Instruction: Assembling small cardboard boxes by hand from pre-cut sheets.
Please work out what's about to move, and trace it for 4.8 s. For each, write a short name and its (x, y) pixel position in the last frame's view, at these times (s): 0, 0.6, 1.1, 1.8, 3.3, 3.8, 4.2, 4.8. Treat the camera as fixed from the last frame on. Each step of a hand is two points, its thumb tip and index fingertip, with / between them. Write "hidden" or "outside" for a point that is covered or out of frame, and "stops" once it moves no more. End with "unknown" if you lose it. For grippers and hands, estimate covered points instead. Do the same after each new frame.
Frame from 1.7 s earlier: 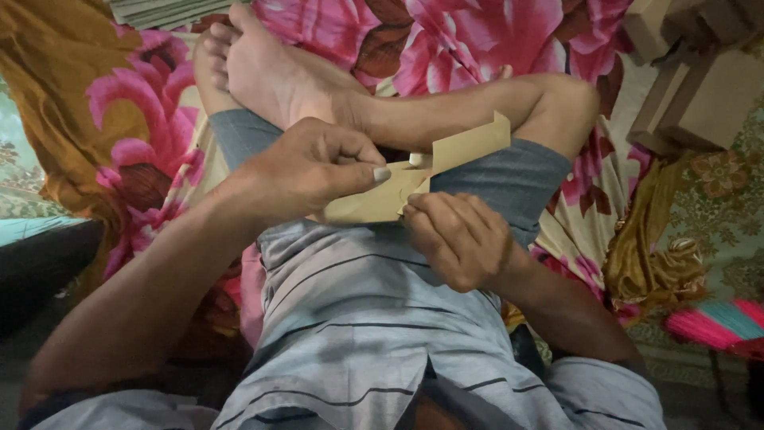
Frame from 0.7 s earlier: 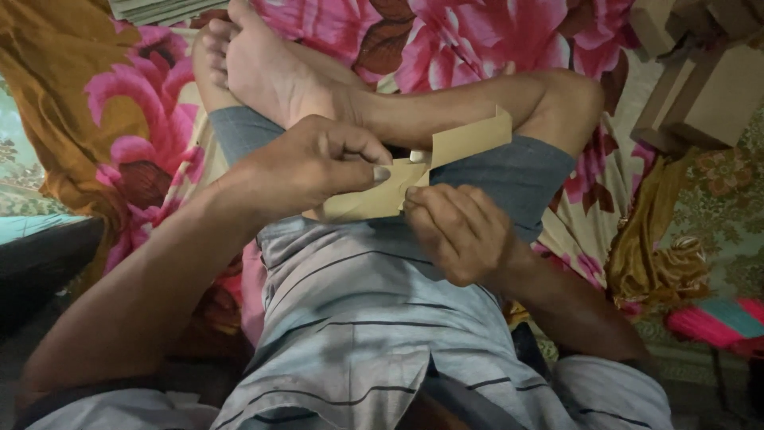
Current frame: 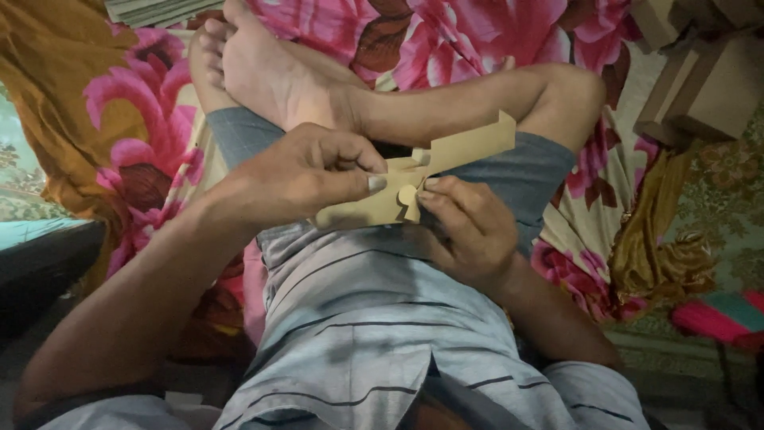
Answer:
small tan cardboard box with hinged lid: (412, 176) (413, 175) (414, 175) (412, 175) (414, 163) (390, 137) (380, 142) (359, 143)
left hand: (378, 181)/(386, 189) (384, 185)/(391, 188) (383, 187)/(389, 195) (378, 183)/(387, 189) (391, 228)/(408, 206) (402, 182)/(406, 172) (406, 202)/(408, 203) (408, 203)/(408, 184)
right hand: (408, 211)/(421, 195) (410, 214)/(408, 200) (409, 207)/(411, 192) (409, 205)/(403, 204) (429, 223)/(443, 212) (436, 161)/(436, 151) (415, 183)/(423, 170) (414, 187)/(418, 174)

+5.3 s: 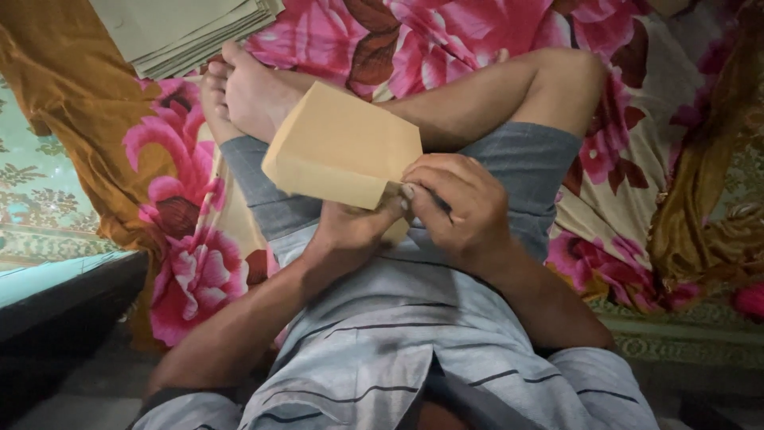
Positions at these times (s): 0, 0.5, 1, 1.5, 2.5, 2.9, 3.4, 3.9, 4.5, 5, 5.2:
small tan cardboard box with hinged lid: (349, 153) (346, 148) (396, 94) (445, 114) (464, 111) (429, 115) (402, 120) (420, 125) (419, 129) (417, 130) (414, 135)
left hand: (414, 199)/(412, 184) (410, 187)/(411, 174) (425, 185)/(423, 182) (398, 180)/(400, 183) (419, 119)/(396, 78) (385, 102)/(366, 79) (372, 95)/(388, 83) (364, 104)/(389, 94) (368, 140)/(377, 130) (358, 98)/(324, 39) (364, 123)/(331, 53)
right hand: (407, 181)/(404, 175) (415, 175)/(411, 172) (573, 115)/(546, 86) (517, 103)/(537, 70) (550, 102)/(544, 92) (469, 120)/(477, 85) (436, 115)/(479, 74) (444, 106)/(451, 90) (439, 106)/(440, 94) (440, 136)/(459, 86) (440, 143)/(459, 86)

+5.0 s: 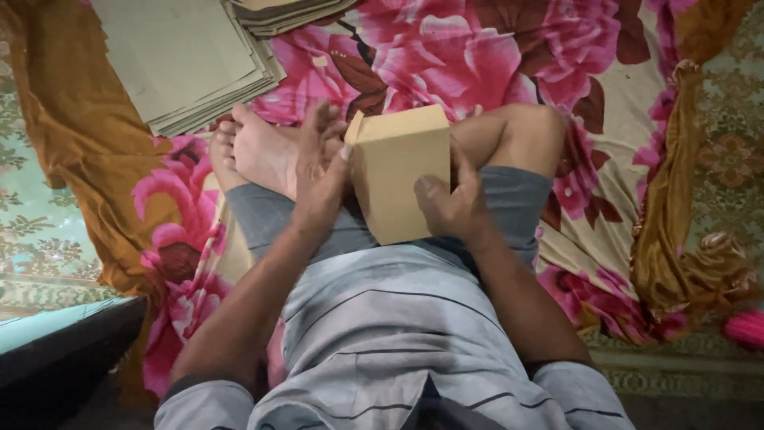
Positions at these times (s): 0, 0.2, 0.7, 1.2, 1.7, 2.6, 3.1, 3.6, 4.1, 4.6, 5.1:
small tan cardboard box with hinged lid: (400, 173) (398, 177) (392, 188) (391, 190) (391, 188) (392, 183) (392, 190) (401, 186) (397, 198) (395, 201) (399, 204)
left hand: (347, 148)/(318, 101) (353, 168)/(324, 112) (362, 175)/(348, 127) (370, 183)/(354, 139) (377, 182)/(360, 149) (358, 157)/(346, 125) (356, 168)/(354, 144) (351, 134)/(375, 124) (353, 127)/(373, 127) (363, 134)/(376, 134) (371, 135)/(383, 139)
right hand: (421, 178)/(435, 136) (421, 184)/(434, 136) (412, 197)/(425, 146) (413, 197)/(425, 144) (415, 195)/(426, 144) (412, 191)/(431, 141) (419, 187)/(429, 135) (434, 167)/(427, 133) (411, 162)/(398, 158) (406, 171)/(389, 178) (423, 192)/(412, 195)

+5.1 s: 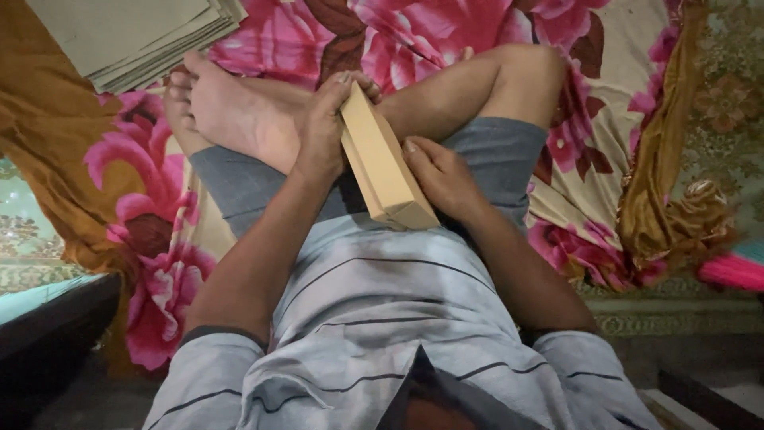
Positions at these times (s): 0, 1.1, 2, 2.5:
left hand: (350, 82)/(364, 86) (361, 82)/(369, 90) (353, 80)/(367, 94) (376, 124)/(366, 79)
right hand: (410, 147)/(399, 151) (387, 234)/(400, 206) (397, 222)/(397, 209) (403, 219)/(404, 208)

